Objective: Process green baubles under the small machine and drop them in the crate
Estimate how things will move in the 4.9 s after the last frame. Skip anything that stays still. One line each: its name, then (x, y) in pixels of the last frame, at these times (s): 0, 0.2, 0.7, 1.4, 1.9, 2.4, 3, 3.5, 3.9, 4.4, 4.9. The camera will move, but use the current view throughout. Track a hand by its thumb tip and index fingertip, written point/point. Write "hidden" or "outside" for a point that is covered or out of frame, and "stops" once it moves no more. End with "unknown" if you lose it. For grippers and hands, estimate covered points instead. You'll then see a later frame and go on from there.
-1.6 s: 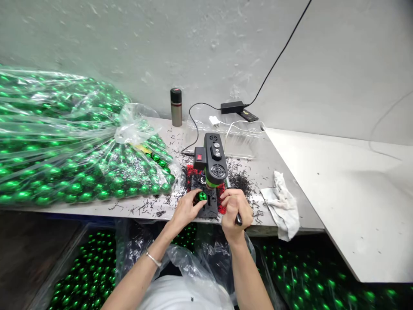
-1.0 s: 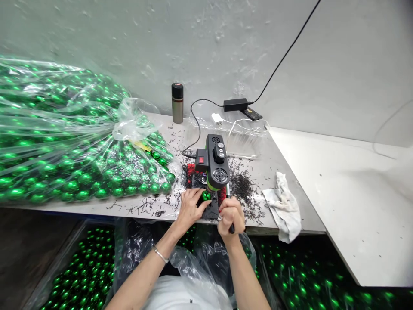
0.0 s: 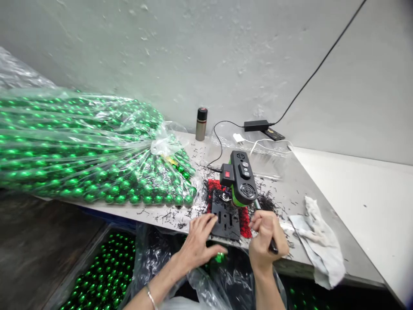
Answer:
machine lever with black grip: (272, 245) (269, 245) (268, 246) (266, 246) (265, 248) (253, 249) (277, 241) (268, 246) stops
green bauble: hidden hidden (186, 175) (221, 211) (226, 214) (226, 214) (223, 233) hidden hidden hidden hidden
green bauble: hidden hidden (196, 191) (196, 191) (196, 191) (196, 191) (196, 191) (195, 191) (199, 188) (216, 209) (225, 214)
left hand: (221, 237)/(217, 214) (195, 180)/(196, 177) (191, 177)/(191, 171) (223, 214)/(223, 206) (228, 217)/(227, 208) (229, 219)/(227, 208) (228, 241)/(224, 218) (197, 193)/(197, 192) (199, 187)/(199, 182) (221, 213)/(217, 204) (225, 218)/(226, 208)
right hand: (265, 217)/(253, 229) (262, 221)/(251, 233) (262, 222)/(251, 234) (258, 223)/(249, 233) (258, 226)/(248, 233) (252, 235)/(240, 237) (266, 213)/(256, 227) (261, 221)/(252, 234) (262, 223)/(251, 235) (261, 223)/(251, 235) (258, 224)/(249, 235)

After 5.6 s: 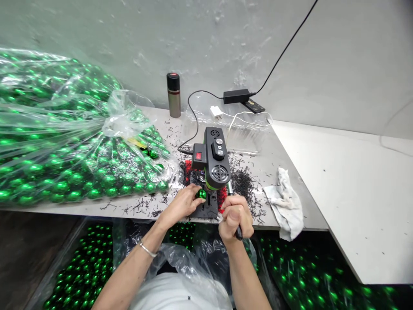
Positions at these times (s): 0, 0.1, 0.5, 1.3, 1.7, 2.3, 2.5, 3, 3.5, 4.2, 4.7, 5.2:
machine lever with black grip: (238, 232) (238, 232) (235, 232) (248, 229) (242, 229) (240, 229) (240, 230) (239, 229) (238, 229) (238, 229) (229, 228) (222, 224)
green bauble: (202, 195) (202, 194) (205, 195) (202, 196) (182, 253) hidden hidden hidden hidden hidden hidden hidden
green bauble: hidden hidden hidden hidden hidden (159, 166) (169, 182) (187, 196) (184, 199) (204, 196) (205, 196) (202, 199)
left hand: (203, 198)/(203, 195) (205, 196)/(203, 196) (207, 198)/(205, 190) (207, 199)/(206, 189) (186, 206)/(186, 193) (171, 172)/(169, 159) (177, 181)/(177, 172) (190, 191)/(189, 183) (192, 195)/(188, 190) (206, 197)/(206, 190) stops
right hand: (232, 209)/(222, 218) (232, 209)/(222, 218) (231, 213)/(220, 219) (238, 204)/(229, 221) (234, 204)/(228, 222) (233, 204)/(226, 220) (233, 205)/(225, 220) (233, 205)/(225, 220) (232, 206)/(223, 219) (231, 207)/(223, 220) (227, 215)/(217, 219) (221, 214)/(215, 219)

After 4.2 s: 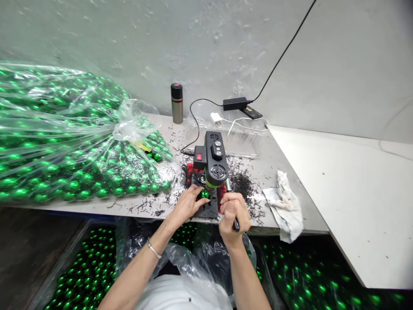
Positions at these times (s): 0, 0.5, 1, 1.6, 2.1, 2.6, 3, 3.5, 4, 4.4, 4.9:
machine lever with black grip: (235, 223) (227, 225) (221, 221) (237, 219) (235, 221) (236, 221) (235, 222) (227, 225) (226, 225) (224, 224) (237, 220)
green bauble: (205, 195) (205, 194) (203, 197) (183, 238) hidden hidden hidden hidden hidden hidden hidden
green bauble: hidden hidden hidden hidden (165, 159) (197, 195) (204, 197) (205, 195) (204, 195) (204, 198) (187, 244)
left hand: (207, 198)/(207, 191) (209, 200)/(206, 191) (209, 199)/(207, 190) (178, 182)/(179, 173) (175, 158)/(175, 158) (201, 194)/(198, 186) (205, 198)/(206, 190) (208, 200)/(206, 191) (208, 200)/(206, 191) (208, 198)/(206, 189) (186, 194)/(186, 181)
right hand: (229, 202)/(222, 215) (225, 212)/(216, 217) (221, 212)/(215, 217) (231, 198)/(224, 211) (230, 200)/(222, 213) (229, 201)/(222, 213) (229, 202)/(221, 214) (225, 210)/(218, 216) (224, 212)/(216, 216) (222, 212)/(216, 217) (232, 198)/(224, 211)

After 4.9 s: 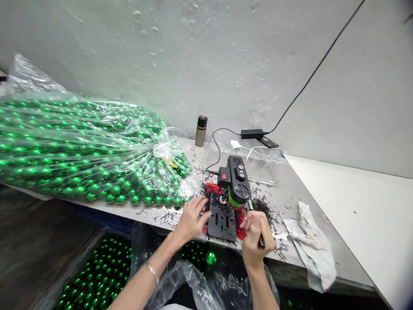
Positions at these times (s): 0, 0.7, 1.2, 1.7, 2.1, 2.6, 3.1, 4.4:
machine lever with black grip: (260, 240) (258, 242) (258, 242) (258, 242) (262, 240) (262, 239) (260, 241) (244, 245)
green bauble: hidden (194, 188) (196, 210) (198, 209) (212, 210) (221, 213) (222, 216) (224, 216)
left hand: (206, 211)/(206, 199) (200, 191)/(198, 182) (202, 208)/(200, 203) (197, 205)/(200, 203) (215, 210)/(211, 205) (222, 218)/(221, 208) (223, 221)/(223, 211) (223, 221)/(224, 211)
right hand: (255, 218)/(247, 230) (253, 221)/(244, 232) (253, 222)/(243, 232) (253, 222)/(243, 233) (254, 219)/(246, 230) (254, 219)/(246, 229) (253, 220)/(245, 231) (244, 233)/(236, 238)

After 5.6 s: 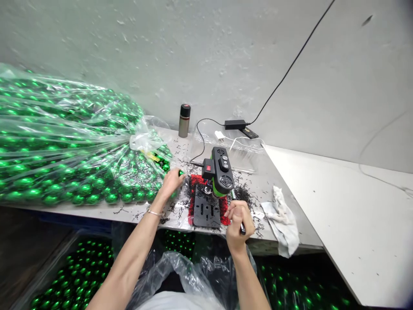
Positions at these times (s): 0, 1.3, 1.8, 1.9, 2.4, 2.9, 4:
machine lever with black grip: (242, 227) (247, 225) (233, 233) (233, 234) (227, 230) (248, 222) (247, 223)
green bauble: hidden (209, 205) (209, 205) (210, 206) (208, 205) (207, 229) hidden
right hand: (236, 209)/(229, 219) (240, 207)/(232, 218) (231, 221)/(222, 225) (231, 221)/(222, 225) (228, 219)/(220, 225) (241, 200)/(234, 213) (240, 204)/(233, 217)

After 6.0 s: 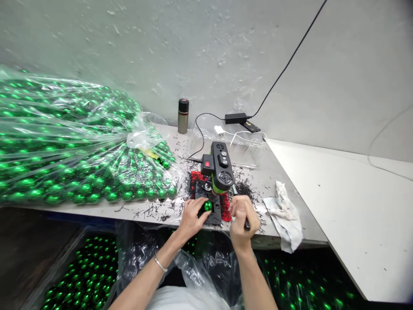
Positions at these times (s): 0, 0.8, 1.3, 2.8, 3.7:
machine lever with black grip: (247, 223) (239, 227) (250, 218) (226, 228) (241, 228)
green bauble: hidden (170, 162) (198, 195) (209, 203) hidden
left hand: (208, 212)/(209, 201) (171, 165)/(171, 161) (201, 196)/(199, 191) (211, 206)/(210, 198) (177, 168)/(178, 167)
right hand: (237, 207)/(231, 219) (235, 210)/(227, 221) (242, 196)/(233, 211) (225, 219)/(219, 223) (236, 207)/(229, 221)

